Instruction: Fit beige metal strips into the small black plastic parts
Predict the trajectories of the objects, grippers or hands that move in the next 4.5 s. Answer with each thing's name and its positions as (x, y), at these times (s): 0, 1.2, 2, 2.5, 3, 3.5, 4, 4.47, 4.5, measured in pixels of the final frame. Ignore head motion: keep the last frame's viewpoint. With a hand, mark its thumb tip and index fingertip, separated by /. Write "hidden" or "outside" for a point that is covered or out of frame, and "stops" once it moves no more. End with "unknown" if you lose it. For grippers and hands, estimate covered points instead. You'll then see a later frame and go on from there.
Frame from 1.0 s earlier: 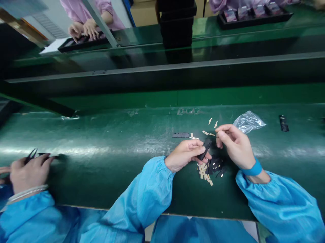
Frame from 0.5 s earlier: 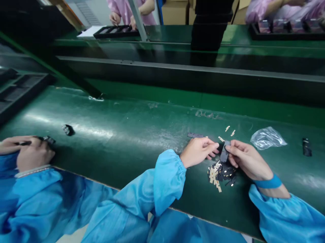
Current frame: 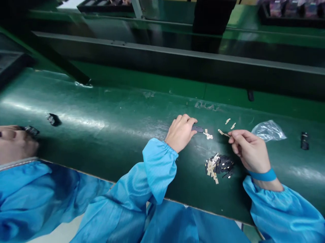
thin beige and black strip: hidden (215, 147) (223, 140) (218, 141) (216, 144) (216, 140) (217, 139) (220, 135) (219, 135)
left hand: (194, 131)/(196, 123) (208, 140)/(219, 139) (215, 147)/(212, 151) (215, 141)/(211, 143) (215, 145)/(211, 146) (212, 139)/(216, 140) (214, 139)/(217, 140) (200, 126)/(197, 131) (200, 127)/(199, 130)
right hand: (232, 132)/(229, 135) (220, 145)/(223, 148) (228, 137)/(229, 141) (221, 143)/(223, 139) (221, 143)/(218, 143) (217, 141)/(217, 143) (218, 141)/(217, 143) (222, 139)/(221, 142) (222, 139)/(221, 142)

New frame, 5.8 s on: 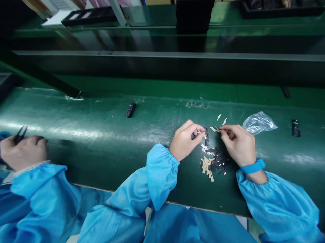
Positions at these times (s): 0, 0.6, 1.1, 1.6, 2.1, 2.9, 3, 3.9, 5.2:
small black plastic part: hidden (205, 138) (201, 133) (202, 134) (207, 135) (211, 134) stops
thin beige and black strip: (219, 129) (212, 140) (223, 132) (218, 133) (221, 136) (219, 135) stops
left hand: (202, 133)/(204, 132) (207, 141)/(207, 135) (198, 131)/(204, 122) (208, 135)/(206, 129) (202, 128)/(199, 127) (208, 135)/(209, 132) (209, 137)/(210, 132) (209, 140)/(212, 132) (211, 139)/(210, 135)
right hand: (225, 131)/(221, 130) (214, 136)/(216, 146) (217, 133)/(220, 135) (216, 135)/(217, 135) (217, 135)/(222, 136) (213, 136)/(218, 137) stops

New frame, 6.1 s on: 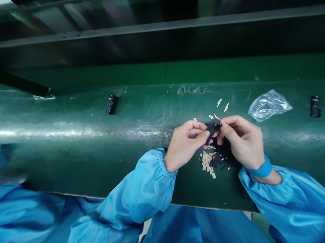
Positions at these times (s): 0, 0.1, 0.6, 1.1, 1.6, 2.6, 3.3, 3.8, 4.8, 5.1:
right hand: (221, 124)/(219, 126) (221, 124)/(219, 127) (221, 124)/(219, 126) (214, 130)/(219, 127) (218, 130)/(221, 134) (218, 129)/(219, 132) (218, 127)/(218, 121) (219, 128)/(220, 129) (216, 129)/(221, 123) (220, 125)/(225, 119)

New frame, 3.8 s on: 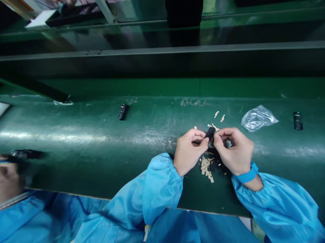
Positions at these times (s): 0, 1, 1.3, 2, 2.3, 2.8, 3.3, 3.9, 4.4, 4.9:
small black plastic part: (209, 134) (208, 138) (208, 134) (212, 137) (210, 137) (212, 137) (214, 139) (213, 140) (214, 145) (211, 143)
left hand: (208, 140)/(205, 138) (204, 141)/(207, 140) (207, 139)/(204, 138) (208, 142)/(206, 140) (210, 140)/(204, 139) (212, 142)/(205, 141) (216, 144)/(207, 142) (216, 143)/(206, 142) (213, 145)/(206, 145) (213, 142)/(206, 143)
right hand: (216, 135)/(217, 137) (214, 136)/(218, 132) (217, 133)/(221, 128) (217, 134)/(220, 137) (221, 131)/(224, 129) (216, 134)/(220, 137) (222, 130)/(222, 133) (215, 138)/(216, 138) (216, 141)/(219, 142) (213, 141)/(215, 140)

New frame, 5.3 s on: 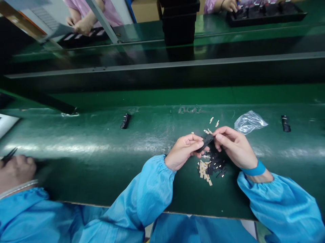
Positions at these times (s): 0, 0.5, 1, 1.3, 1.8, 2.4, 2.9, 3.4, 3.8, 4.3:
small black plastic part: (205, 143) (205, 143) (205, 145) (204, 142) (230, 90) stops
small black plastic part: (125, 120) (125, 120) (125, 120) (125, 120) (133, 116) (168, 129) (162, 127) (168, 127) (174, 130) (192, 134)
small black plastic part: hidden hidden hidden hidden hidden (171, 130) (170, 132) (173, 132) (175, 138) (175, 138)
thin beige and black strip: hidden hidden hidden hidden hidden hidden hidden hidden (209, 136) (202, 139)
left hand: (206, 142)/(202, 143) (206, 143)/(203, 144) (207, 144)/(204, 146) (208, 143)/(205, 142) (136, 116)/(134, 111) (168, 131)/(170, 127) (166, 125)/(167, 124) (168, 127)/(170, 124) (172, 131)/(176, 127) (197, 138)/(198, 135)
right hand: (216, 136)/(215, 137) (216, 135)/(217, 137) (207, 143)/(210, 142) (208, 143)/(209, 140) (223, 112)/(224, 113) (206, 142)/(202, 141) (209, 143)/(209, 145) (211, 138)/(208, 139) (210, 138)/(209, 138) (210, 139)/(203, 137)

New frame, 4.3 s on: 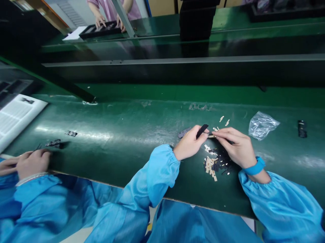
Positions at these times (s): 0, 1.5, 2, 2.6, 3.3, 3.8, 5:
small black plastic part: (202, 131) (197, 129) (202, 132) (205, 137) (203, 133) (209, 141) (213, 133)
thin beige and black strip: (211, 136) (217, 132) (212, 138) (213, 138) (221, 133) (215, 140) (223, 132)
left hand: (206, 134)/(207, 133) (202, 132)/(198, 138) (209, 137)/(207, 138) (210, 139)/(209, 139) (207, 136)/(205, 133) (211, 143)/(210, 137) (209, 131)/(206, 133)
right hand: (219, 136)/(212, 135) (218, 136)/(219, 138) (217, 139)/(216, 139) (217, 138)/(216, 141) (224, 131)/(223, 135) (215, 138)/(220, 147) (216, 134)/(221, 136)

